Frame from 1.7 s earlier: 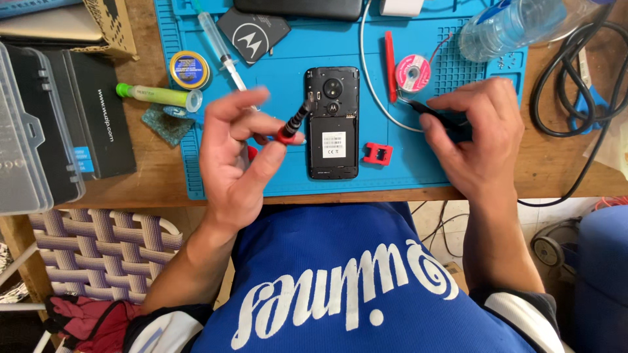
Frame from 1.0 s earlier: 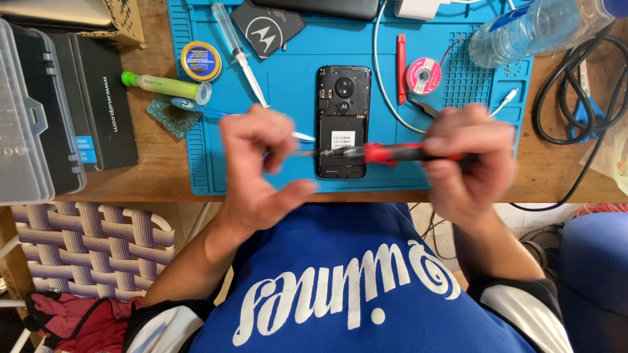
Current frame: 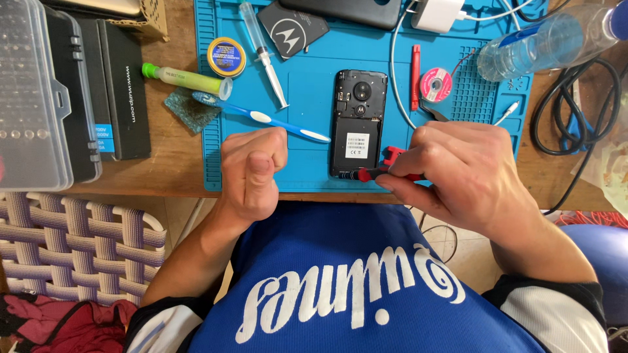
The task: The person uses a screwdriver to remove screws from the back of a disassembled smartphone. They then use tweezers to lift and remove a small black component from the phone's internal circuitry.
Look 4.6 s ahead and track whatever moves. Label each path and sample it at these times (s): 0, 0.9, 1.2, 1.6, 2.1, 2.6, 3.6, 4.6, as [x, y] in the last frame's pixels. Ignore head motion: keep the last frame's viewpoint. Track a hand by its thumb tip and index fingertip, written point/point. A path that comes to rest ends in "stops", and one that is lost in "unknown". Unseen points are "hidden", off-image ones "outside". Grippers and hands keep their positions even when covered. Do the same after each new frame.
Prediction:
red and black precision screwdriver: [376, 174] hidden hidden [356, 184] [361, 187] [378, 182] [377, 189] [316, 151]
left hand: [262, 153]/[266, 178] [330, 180]/[316, 159] [366, 196]/[376, 174] [347, 197]/[363, 199] [359, 204]/[360, 201] [363, 190]/[372, 188] [369, 200]/[388, 204] [306, 157]/[276, 133]
right hand: [383, 175]/[403, 167] [331, 242]/[305, 172] [356, 293]/[284, 181] [568, 204]/[517, 199] [506, 186]/[493, 196] [490, 168]/[479, 183] [482, 164]/[469, 175] [481, 160]/[463, 172]

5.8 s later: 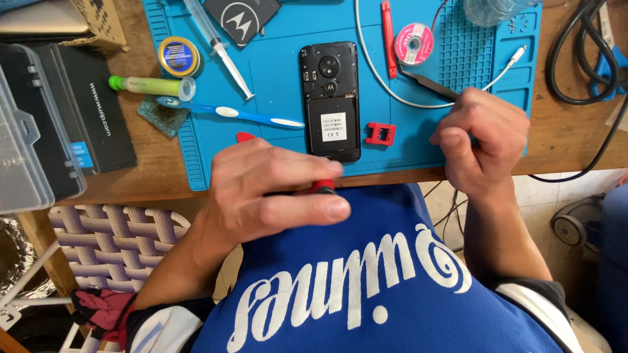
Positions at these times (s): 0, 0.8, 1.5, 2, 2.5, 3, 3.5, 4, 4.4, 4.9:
red and black precision screwdriver: [323, 186] [313, 179] [320, 197] [308, 183] [283, 169] [294, 179] [291, 178] [294, 173] [296, 182] [288, 177]
left hand: [325, 182]/[340, 202] [319, 197]/[319, 196] [315, 215]/[328, 216] [312, 196]/[308, 200] [308, 181]/[274, 182] [303, 200]/[286, 194] [305, 191]/[279, 195] [309, 177]/[290, 179] [303, 193]/[287, 198] [294, 185]/[276, 188]
right hand: [451, 132]/[439, 142] [440, 122]/[429, 134] [433, 122]/[426, 130] [427, 120]/[423, 133] stops

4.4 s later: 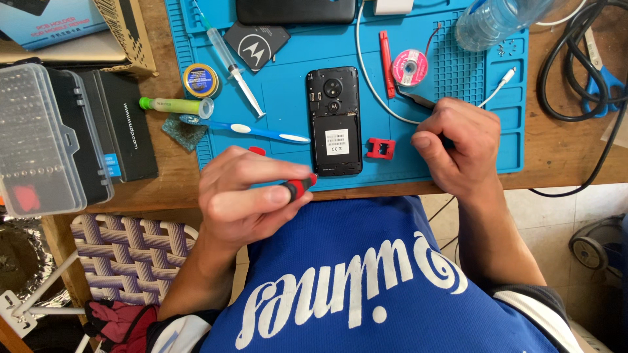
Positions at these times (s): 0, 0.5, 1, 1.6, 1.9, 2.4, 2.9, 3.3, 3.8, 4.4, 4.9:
red and black precision screwdriver: [297, 187] [290, 183] [310, 175] [319, 200] [316, 195] [310, 188] [304, 180] [323, 165] [322, 160] [318, 168] [408, 135]
left hand: [304, 198]/[289, 201] [295, 191]/[279, 192] [307, 189]/[314, 185] [325, 197]/[286, 140] [277, 195]/[236, 160] [261, 175]/[260, 170] [261, 170]/[265, 172] [264, 165]/[266, 169] [269, 165]/[269, 167] [273, 163]/[271, 165] [298, 170]/[297, 180]
right hand: [418, 134]/[418, 144] [417, 135]/[417, 143] [416, 135]/[417, 145] [294, 233]/[323, 179] [295, 197]/[279, 178] [287, 185]/[326, 158] [306, 206]/[292, 162] [293, 164]/[310, 154] [296, 161]/[311, 152] [303, 166]/[305, 164] [410, 134]/[416, 118]

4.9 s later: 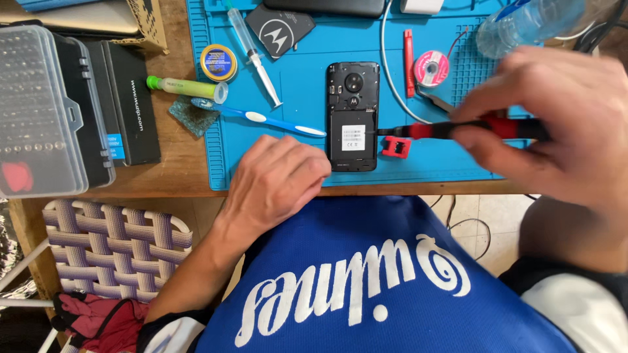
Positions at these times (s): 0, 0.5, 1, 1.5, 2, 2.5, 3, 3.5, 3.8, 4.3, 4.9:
red and black precision screwdriver: [449, 130] [476, 121] [470, 121] stops
left hand: [320, 161]/[321, 170] [330, 164]/[345, 164] [325, 168]/[339, 166] [324, 161]/[335, 155] [330, 155]/[349, 145] [335, 152]/[347, 147] [335, 149]/[341, 164] [335, 150]/[358, 150] [324, 154]/[357, 142] [329, 152]/[347, 140] [327, 155]/[352, 137]
right hand: [453, 129]/[460, 113] [505, 108]/[514, 102] [497, 109]/[506, 99] [494, 108]/[505, 97] [493, 109]/[504, 100] stops

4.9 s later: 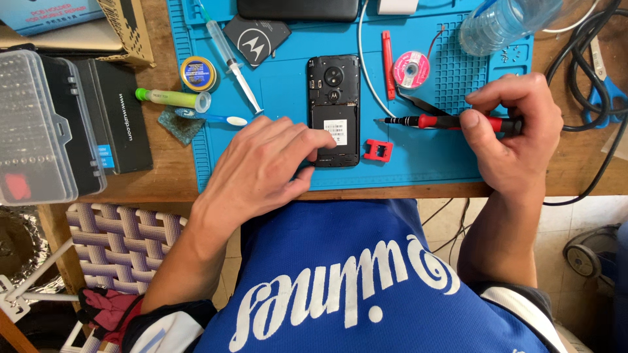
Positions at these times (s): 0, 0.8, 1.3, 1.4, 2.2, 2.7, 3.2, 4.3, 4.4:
red and black precision screwdriver: [447, 123] [456, 114] [282, 145] [248, 146] [231, 158] stops
black curved tweezers: [427, 108] [427, 108] [427, 108] [430, 108] [398, 136] [317, 158] [298, 155] [299, 158] [314, 151]
left hand: [304, 162]/[326, 143] [346, 165]/[338, 151] [281, 147]/[291, 139] [244, 147]/[252, 139] [262, 154]/[256, 157] [255, 150]/[250, 153] stops
right hand: [468, 110]/[480, 100] [512, 88]/[515, 103] [400, 119]/[417, 102] [409, 115]/[425, 96] [402, 144]/[403, 131] [314, 162]/[308, 153] [295, 155]/[298, 151] [294, 160]/[301, 156] [308, 155]/[315, 152]

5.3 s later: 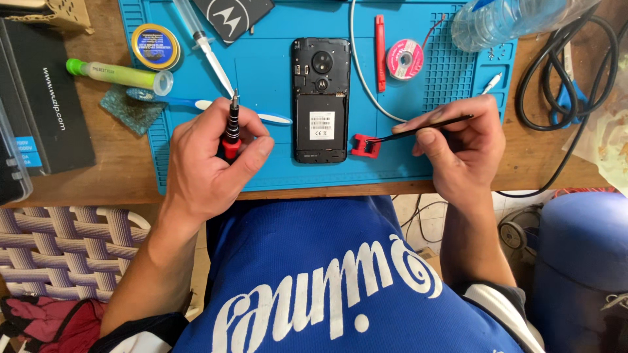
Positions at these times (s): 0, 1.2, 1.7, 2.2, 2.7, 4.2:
red and black precision screwdriver: [232, 141] [234, 140] [235, 135] [349, 176] [416, 126] [450, 98]
black curved tweezers: [422, 128] [450, 120] [445, 122] [436, 130] [439, 117] [439, 117]
left hand: [267, 138]/[255, 139] [267, 138]/[258, 137] [247, 146]/[275, 141] [321, 187]/[351, 159] [344, 171]/[347, 120] [278, 129]/[291, 101]
right hand: [424, 129]/[443, 121] [452, 120]/[470, 111] [470, 129]/[481, 118] [415, 186]/[440, 179] [468, 159]/[472, 131] [503, 139]/[500, 120]

